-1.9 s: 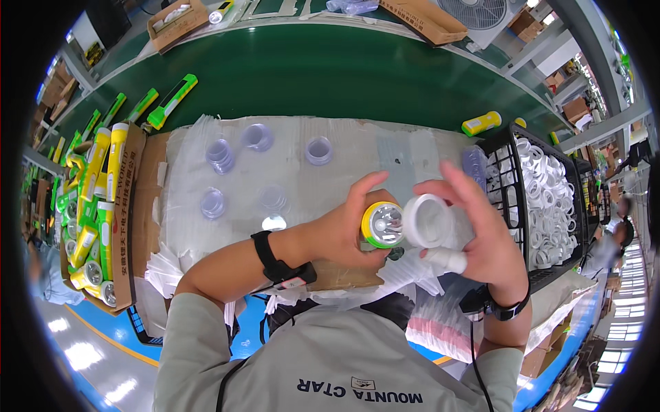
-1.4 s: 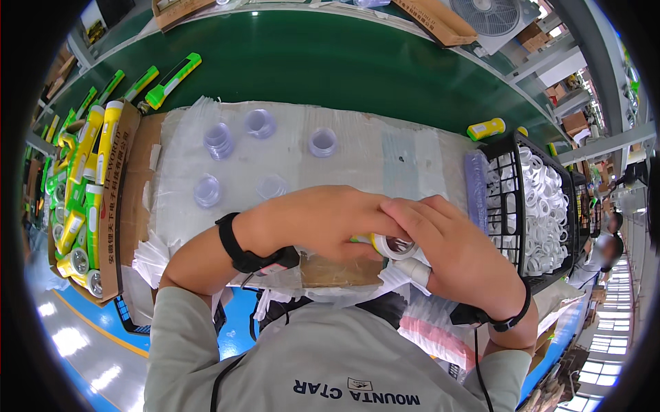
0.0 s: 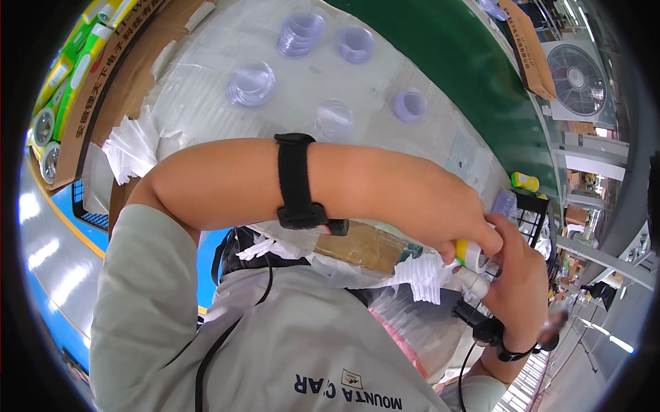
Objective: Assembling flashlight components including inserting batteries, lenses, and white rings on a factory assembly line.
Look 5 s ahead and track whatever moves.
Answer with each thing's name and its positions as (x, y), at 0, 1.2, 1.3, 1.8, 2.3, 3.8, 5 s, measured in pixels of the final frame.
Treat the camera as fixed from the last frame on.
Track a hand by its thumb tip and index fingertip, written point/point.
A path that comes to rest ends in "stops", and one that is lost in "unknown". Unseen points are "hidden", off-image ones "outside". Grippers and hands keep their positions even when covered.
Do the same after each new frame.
yellow and green flashlight: (464, 251) (478, 242) (474, 223) (531, 164) stops
white plastic ring: (475, 256) (493, 246) (485, 229) (539, 147) stops
yellow and green flashlight: outside outside outside outside outside (389, 235) (465, 250)
left hand: (448, 258)/(471, 249) (439, 249)/(471, 223) (444, 219)/(478, 198) outside outside (405, 311)/(436, 300) (440, 267)/(475, 235)
right hand: (450, 270)/(494, 219) (500, 254)/(509, 231) (486, 244)/(497, 219) (440, 238)/(441, 226) (465, 245)/(475, 233) (390, 214)/(378, 176) (476, 251)/(475, 241)

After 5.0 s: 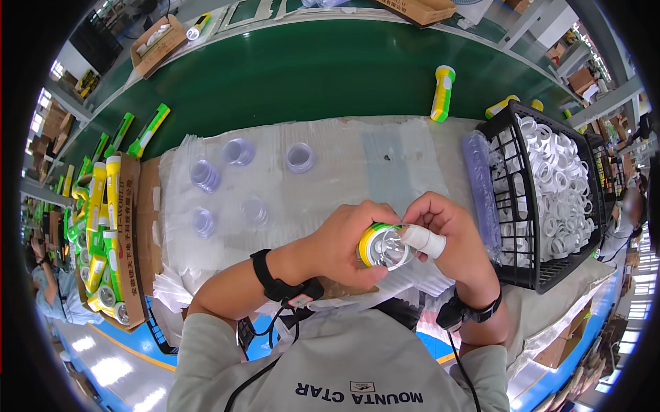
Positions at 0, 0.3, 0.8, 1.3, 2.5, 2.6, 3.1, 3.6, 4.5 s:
yellow and green flashlight: (379, 246) (377, 236) (383, 251) (373, 250) (373, 230) (373, 232) (384, 241) (383, 244) (370, 227)
clear round lens: (397, 248) hidden hidden hidden (412, 238) (404, 234) (393, 242) (391, 244) (352, 222)
left hand: (385, 270)/(395, 223) (383, 261)/(393, 215) (385, 281)/(399, 231) (380, 277)/(393, 231) (381, 258)/(385, 208) (384, 259)/(387, 208) (394, 269)/(397, 213) (392, 271)/(397, 218) (362, 248)/(358, 199)
right hand: (402, 237)/(405, 226) (425, 268)/(399, 240) (415, 260)/(398, 258) (416, 263)/(390, 251) (424, 238)/(411, 226) (417, 230)/(405, 209) (394, 243)/(395, 177) (398, 233)/(381, 186) (590, 182)/(585, 166)

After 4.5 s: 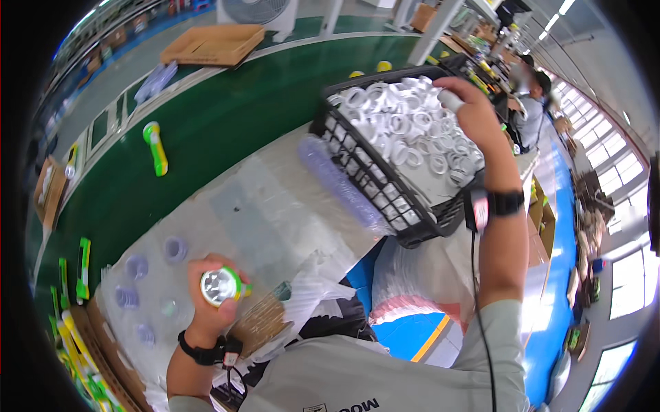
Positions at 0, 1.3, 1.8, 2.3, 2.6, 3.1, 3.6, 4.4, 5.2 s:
yellow and green flashlight: (222, 285) (210, 301) (199, 297) (205, 296) (208, 297) (210, 298) (205, 307) (238, 292) (258, 277)
clear round lens: (218, 285) (245, 284) (243, 285) (243, 282) (243, 281) (246, 280) (242, 286) hidden hidden
white plastic ring: hidden (289, 229) (312, 271) (319, 260) (320, 260) (288, 257) (292, 260) (328, 233) (355, 211)
left hand: (233, 302)/(216, 264) (266, 306)/(235, 257) (263, 310)/(237, 264) (265, 308)/(238, 260) (265, 307)/(235, 255) (267, 299)/(212, 241) (243, 304)/(244, 285) (245, 296)/(247, 280) (254, 294)/(253, 280)
right hand: (442, 105)/(429, 94) (286, 247)/(270, 221) (300, 300)/(250, 285) (306, 292)/(249, 251) (308, 291)/(244, 259) (267, 298)/(195, 244) (271, 296)/(220, 263) (255, 298)/(218, 259) (260, 292)/(244, 247)

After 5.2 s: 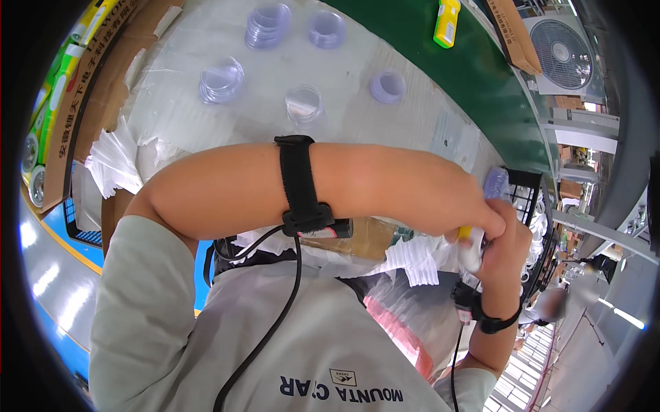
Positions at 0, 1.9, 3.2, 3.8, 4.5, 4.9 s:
yellow and green flashlight: (466, 233) (580, 179) stops
white plastic ring: (474, 245) (550, 160) (550, 160) (550, 160) (550, 160) hidden
yellow and green flashlight: hidden outside hidden (388, 205) (445, 251) (478, 220)
clear round lens: hidden hidden hidden hidden (409, 113) (482, 200)
left hand: (450, 238)/(466, 232) outside (411, 274)/(432, 242) (413, 285)/(436, 278) (431, 273)/(469, 249) (447, 241)/(471, 203)
right hand: (447, 239)/(484, 205) (427, 213)/(438, 202) (337, 241)/(353, 191) (426, 151)/(425, 124) (413, 103)/(411, 100) (493, 197)/(488, 192)

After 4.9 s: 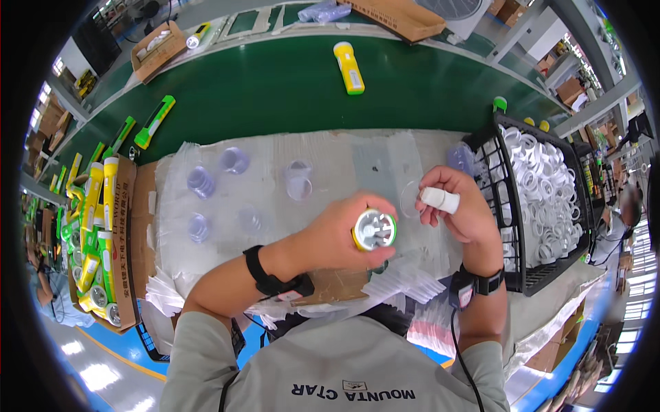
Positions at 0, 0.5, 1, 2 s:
clear round lens: (414, 199) (396, 223) (405, 239) (384, 232)
left hand: (389, 257)/(390, 213) (376, 254)/(385, 210) (363, 230)/(385, 212) (364, 229)/(384, 199)
right hand: (420, 190)/(418, 188) (402, 219)/(406, 215) (412, 228)/(412, 222) (427, 268)/(384, 215)

